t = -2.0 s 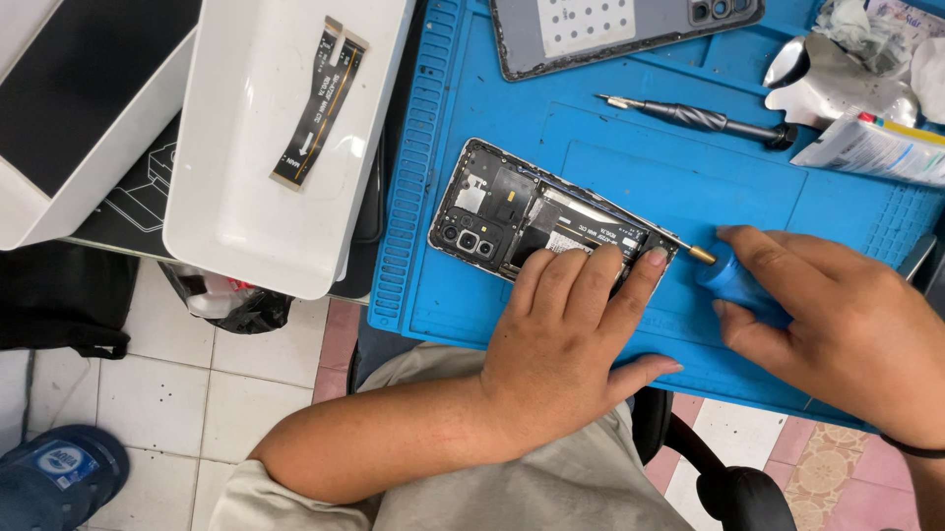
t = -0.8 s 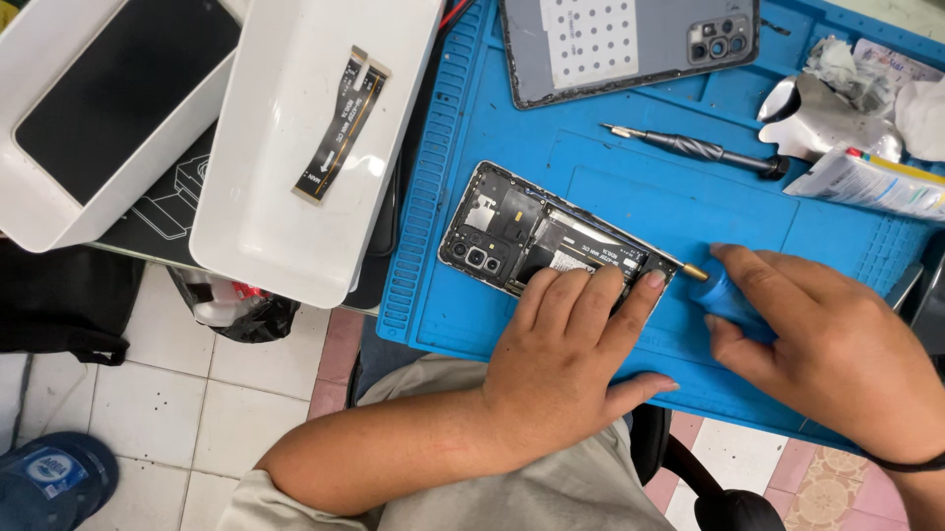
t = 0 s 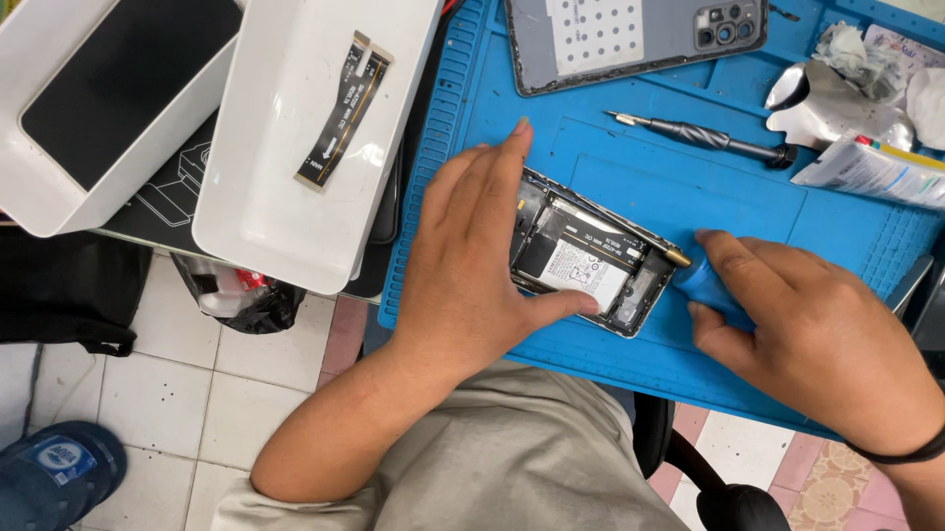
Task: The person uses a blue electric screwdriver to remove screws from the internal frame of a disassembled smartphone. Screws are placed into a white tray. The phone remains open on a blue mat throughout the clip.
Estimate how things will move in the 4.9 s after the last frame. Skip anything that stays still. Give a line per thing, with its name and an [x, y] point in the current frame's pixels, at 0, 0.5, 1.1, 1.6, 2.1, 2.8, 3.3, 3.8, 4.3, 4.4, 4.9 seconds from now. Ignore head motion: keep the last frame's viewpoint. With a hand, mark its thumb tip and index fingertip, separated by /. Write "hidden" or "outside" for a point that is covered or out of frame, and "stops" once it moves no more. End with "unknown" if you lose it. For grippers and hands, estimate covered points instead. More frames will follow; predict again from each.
disassembled smartphone: [564, 245] [563, 247] [553, 246] [559, 246] [557, 246] [580, 261] [589, 263] [609, 256] stops
blue electric screwdriver: [706, 279] [692, 282] [681, 285] [681, 285] [672, 292] [730, 253] [747, 243] [765, 226] [763, 233] [764, 228] [752, 231]
left hand: [593, 309]/[519, 126] [582, 321]/[514, 130] [569, 323]/[506, 124] [573, 324]/[527, 144] [576, 324]/[513, 128] [574, 334]/[522, 130] [565, 323]/[547, 132] [566, 298]/[579, 106] [572, 298]/[585, 113] [569, 299]/[584, 116] [592, 284]/[580, 100]
right hand: [700, 316]/[706, 236] [686, 320]/[701, 237] [676, 329]/[692, 244] [673, 324]/[693, 243] [664, 329]/[683, 247] [730, 294]/[721, 211] [743, 274]/[746, 199] [764, 262]/[774, 197] [764, 268]/[768, 201] [766, 263]/[771, 200] [754, 267]/[762, 206]

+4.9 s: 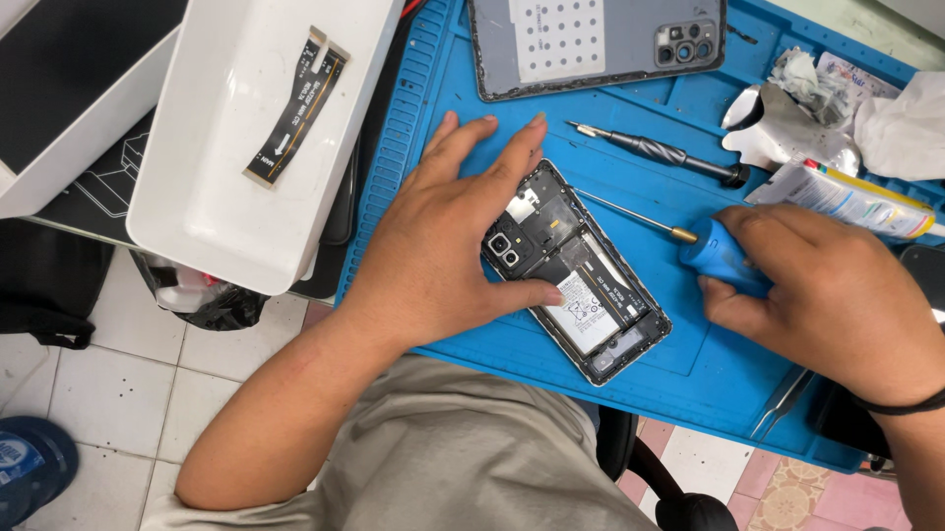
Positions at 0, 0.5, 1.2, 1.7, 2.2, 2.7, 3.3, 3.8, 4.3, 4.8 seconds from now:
blue electric screwdriver: [710, 249] [703, 261] [690, 256] [691, 259] [689, 261] [682, 258] [687, 261] [685, 259] [674, 257] [670, 256]
right hand: [712, 284]/[720, 225] [701, 294]/[718, 229] [684, 285]/[707, 225] [687, 288]/[707, 225] [682, 295]/[706, 232] [670, 293]/[698, 230] [677, 295]/[703, 233] [675, 293]/[702, 229] [664, 289]/[690, 224] [659, 292]/[690, 227]

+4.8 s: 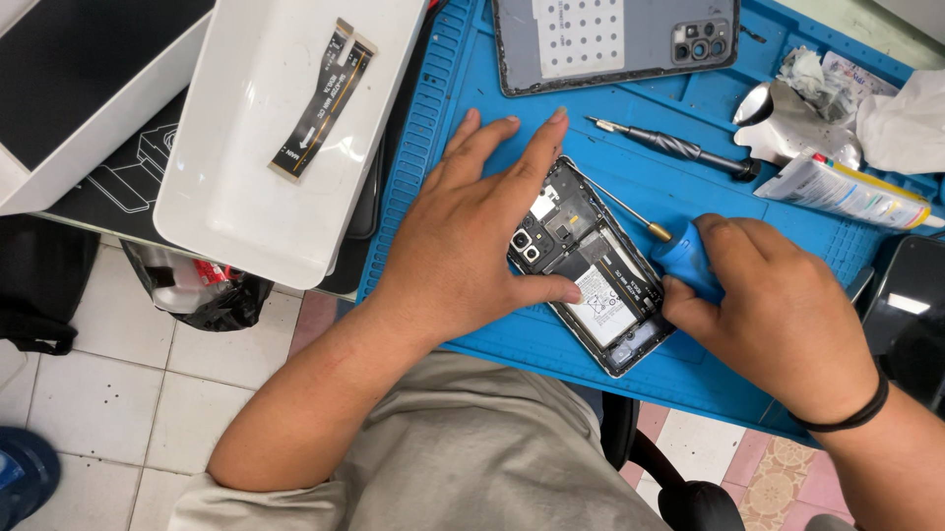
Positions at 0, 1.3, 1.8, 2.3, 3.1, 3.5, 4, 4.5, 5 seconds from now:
disassembled smartphone: [589, 267] [567, 272] [564, 270] [568, 265] [567, 267] [569, 266] [610, 253] [638, 262] [692, 224]
blue electric screwdriver: [682, 255] [656, 279] [656, 282] [652, 285] [650, 287] [654, 289] [721, 362] [712, 403] [685, 422]
left hand: [580, 299]/[562, 110] [547, 298]/[516, 91] [551, 300]/[515, 92] [551, 302]/[524, 99] [552, 302]/[527, 103] [553, 300]/[520, 100] [570, 298]/[556, 112] [593, 307]/[653, 121] [597, 316]/[597, 151]
right hand: [672, 290]/[702, 226] [649, 316]/[677, 256] [648, 322]/[681, 261] [643, 325]/[675, 256] [636, 325]/[673, 262] [648, 330]/[674, 263] [701, 396]/[727, 337] [701, 437]/[706, 393] [671, 446]/[693, 385]

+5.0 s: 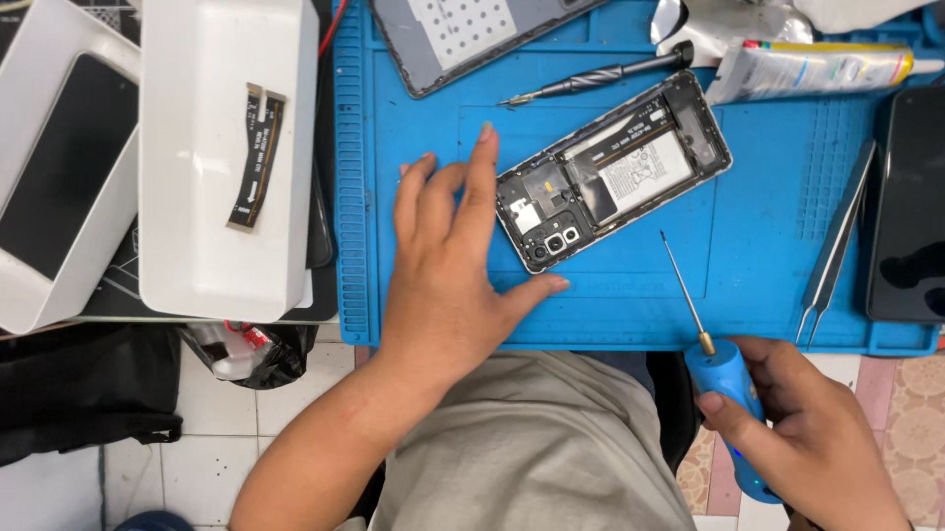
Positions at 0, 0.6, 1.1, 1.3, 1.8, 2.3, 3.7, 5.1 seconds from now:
disassembled smartphone: [610, 173] [604, 175] [597, 183] [595, 184] [598, 197] [600, 202] [590, 207] [593, 205]
blue electric screwdriver: [716, 372] [660, 375] [618, 393] [624, 390] [615, 395] [601, 398] [598, 401] [589, 410]
left hand: [559, 290]/[482, 136] [546, 281]/[467, 150] [546, 286]/[469, 158] [544, 286]/[469, 160] [542, 295]/[488, 173] [539, 297]/[492, 174] [537, 304]/[476, 173] [542, 317]/[478, 173]
right hand: [705, 401]/[717, 331] [649, 403]/[679, 349] [597, 415]/[635, 375] [606, 415]/[645, 380] [595, 413]/[629, 383] [584, 418]/[615, 385] [583, 423]/[611, 393] [577, 430]/[604, 397]

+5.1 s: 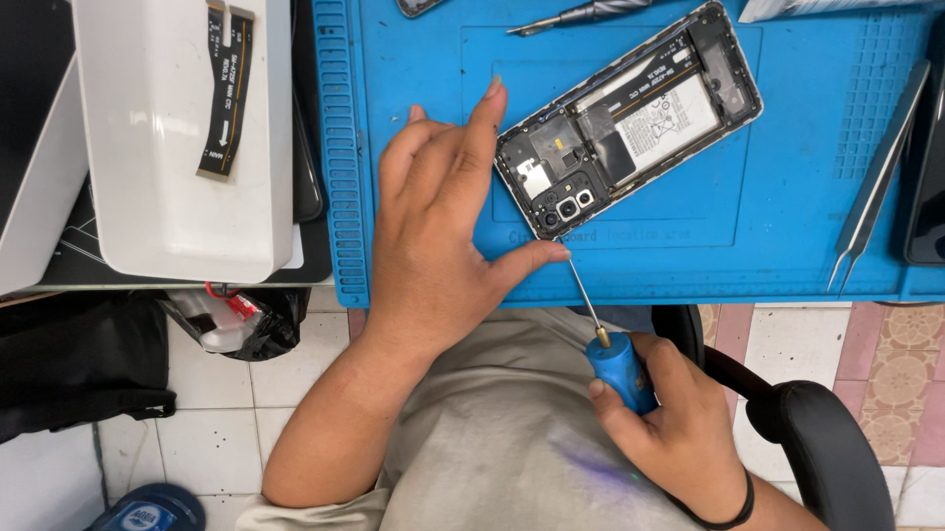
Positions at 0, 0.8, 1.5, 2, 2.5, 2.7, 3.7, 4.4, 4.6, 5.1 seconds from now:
disassembled smartphone: [626, 124] [618, 129] [617, 133] [617, 135] [620, 136] [621, 137] [629, 144] [616, 144] [616, 144] [624, 128]
blue electric screwdriver: [613, 361] [618, 354] [613, 352] [609, 349] [611, 349] [613, 349] [613, 354] [638, 344] [640, 345] [745, 326]
left hand: [564, 261]/[495, 87] [562, 262]/[499, 91] [567, 260]/[493, 90] [564, 264]/[496, 95] [564, 265]/[497, 98] [564, 265]/[503, 98] [573, 288]/[497, 103] [562, 268]/[493, 98] [561, 271]/[492, 103] [553, 250]/[505, 84]
right hand: [600, 383]/[628, 348] [605, 375]/[633, 340] [596, 373]/[626, 337] [596, 371]/[624, 336] [598, 371]/[627, 334] [601, 369]/[628, 330] [601, 384]/[621, 330] [628, 373]/[647, 311] [628, 375]/[651, 319] [739, 362]/[748, 298]

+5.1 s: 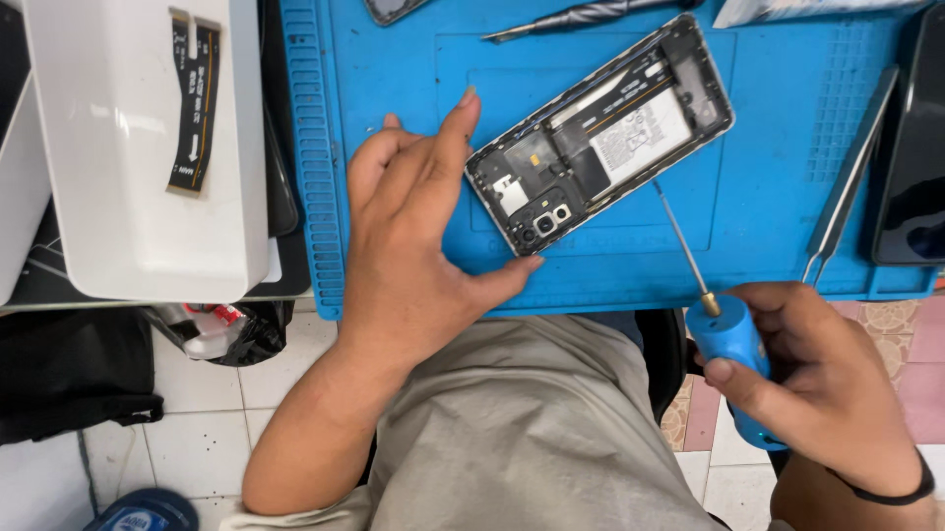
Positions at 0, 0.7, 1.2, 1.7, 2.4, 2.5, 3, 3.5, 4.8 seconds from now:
disassembled smartphone: [598, 137] [576, 147] [577, 142] [558, 154] [535, 161] [535, 163] [528, 171] [525, 178] [527, 181]
blue electric screwdriver: [723, 332] [800, 269] [821, 213] [776, 173] [696, 157] [669, 181] [647, 210] [635, 233] [614, 253]
left hand: [529, 259]/[471, 92] [623, 250]/[565, 99] [605, 230]/[570, 104] [537, 242]/[474, 139] [514, 275]/[438, 145] [515, 284]/[435, 145] stops
right hand: [717, 368]/[727, 303] [790, 305]/[807, 242] [799, 247]/[833, 174] [764, 217]/[787, 135] [702, 197]/[706, 107] [674, 217]/[680, 132] [642, 253]/[657, 165] [637, 285]/[654, 193] [610, 301]/[620, 213]

